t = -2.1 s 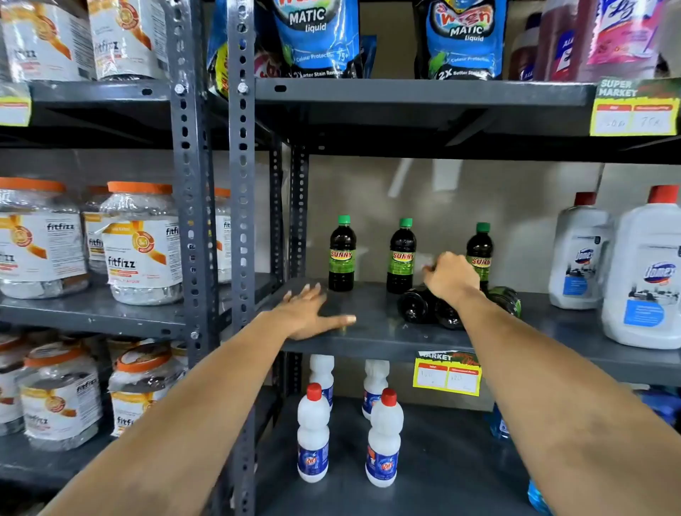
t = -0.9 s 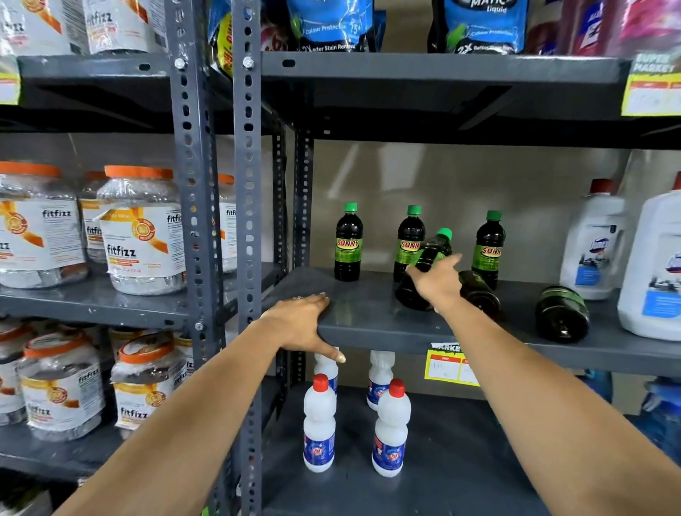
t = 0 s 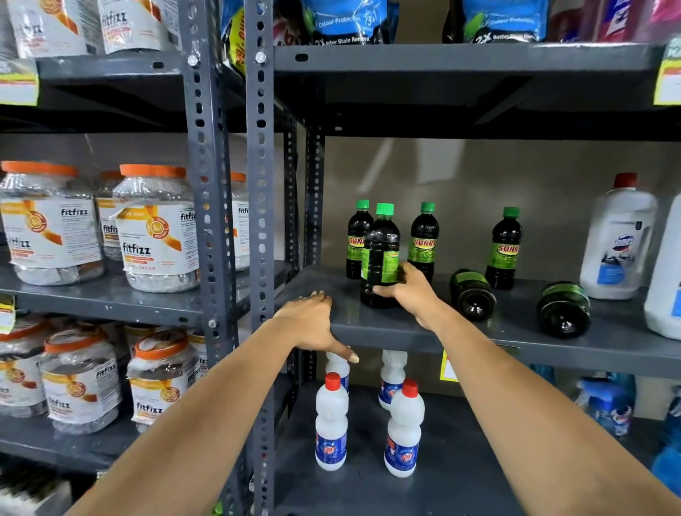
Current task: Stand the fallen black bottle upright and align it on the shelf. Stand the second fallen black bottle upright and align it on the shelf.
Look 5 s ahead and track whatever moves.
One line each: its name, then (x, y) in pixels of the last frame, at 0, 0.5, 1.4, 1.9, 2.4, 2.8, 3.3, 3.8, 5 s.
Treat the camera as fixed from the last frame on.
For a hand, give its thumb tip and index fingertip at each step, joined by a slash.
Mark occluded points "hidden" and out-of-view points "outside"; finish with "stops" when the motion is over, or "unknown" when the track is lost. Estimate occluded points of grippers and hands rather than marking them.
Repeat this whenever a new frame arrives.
black Sunny bottle with green cap: (380, 260) (374, 258) (364, 258) (353, 256) stops
black Sunny bottle with green cap: (472, 294) (472, 294) (472, 294) (472, 294) (472, 294) (486, 295) (467, 258) (451, 259) (435, 259)
left hand: (356, 361)/(328, 305) (351, 362)/(328, 306) (351, 361)/(328, 309) (351, 358)/(332, 301) (436, 359)/(414, 307) (430, 364)/(405, 297) (432, 365)/(403, 299) (429, 352)/(400, 292) (435, 352)/(407, 291)
right hand: (373, 294)/(382, 271) (367, 296)/(377, 269) (367, 294)/(372, 273) (356, 301)/(370, 276) (467, 262)/(463, 256) (456, 271)/(470, 287) (445, 263)/(456, 266) (434, 285)/(456, 262) (419, 292)/(443, 264)

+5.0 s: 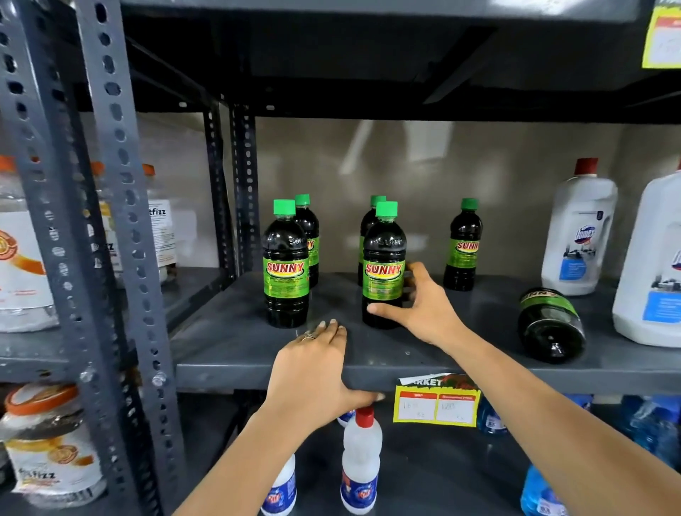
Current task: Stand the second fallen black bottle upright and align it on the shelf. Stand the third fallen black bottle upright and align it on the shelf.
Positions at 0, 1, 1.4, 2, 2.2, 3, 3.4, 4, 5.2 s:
black Sunny bottle with green cap: (383, 269) (386, 269) (386, 269) (386, 269) (386, 269) (386, 269) (386, 269) (398, 268) (400, 266)
black Sunny bottle with green cap: (550, 323) (547, 328) (511, 271) (498, 273) stops
left hand: (386, 389)/(351, 309) (505, 376)/(456, 321) (505, 396)/(459, 323) (512, 398)/(460, 319) (513, 401)/(461, 320) (516, 402)/(461, 319) (442, 322)/(426, 323) (420, 312)/(388, 292) (384, 341)/(340, 303)
right hand: (366, 309)/(395, 270) (508, 302)/(538, 314) (486, 263)/(529, 240) (478, 296)/(500, 270) (477, 293)/(501, 268) (476, 299)/(500, 272) (477, 298)/(500, 272) (477, 305)/(495, 282) (481, 268)/(502, 237)

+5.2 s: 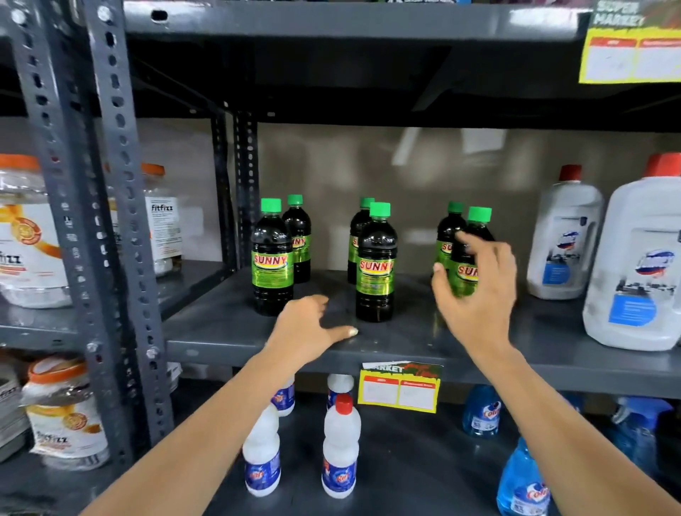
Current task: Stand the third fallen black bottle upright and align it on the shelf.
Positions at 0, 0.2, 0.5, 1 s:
left hand: (355, 330)/(321, 295) (289, 327)/(265, 303) (259, 323)/(227, 306) (256, 323)/(225, 303)
right hand: (442, 264)/(463, 236) (346, 272)/(336, 260) (257, 277)/(288, 252) (254, 285)/(279, 270)

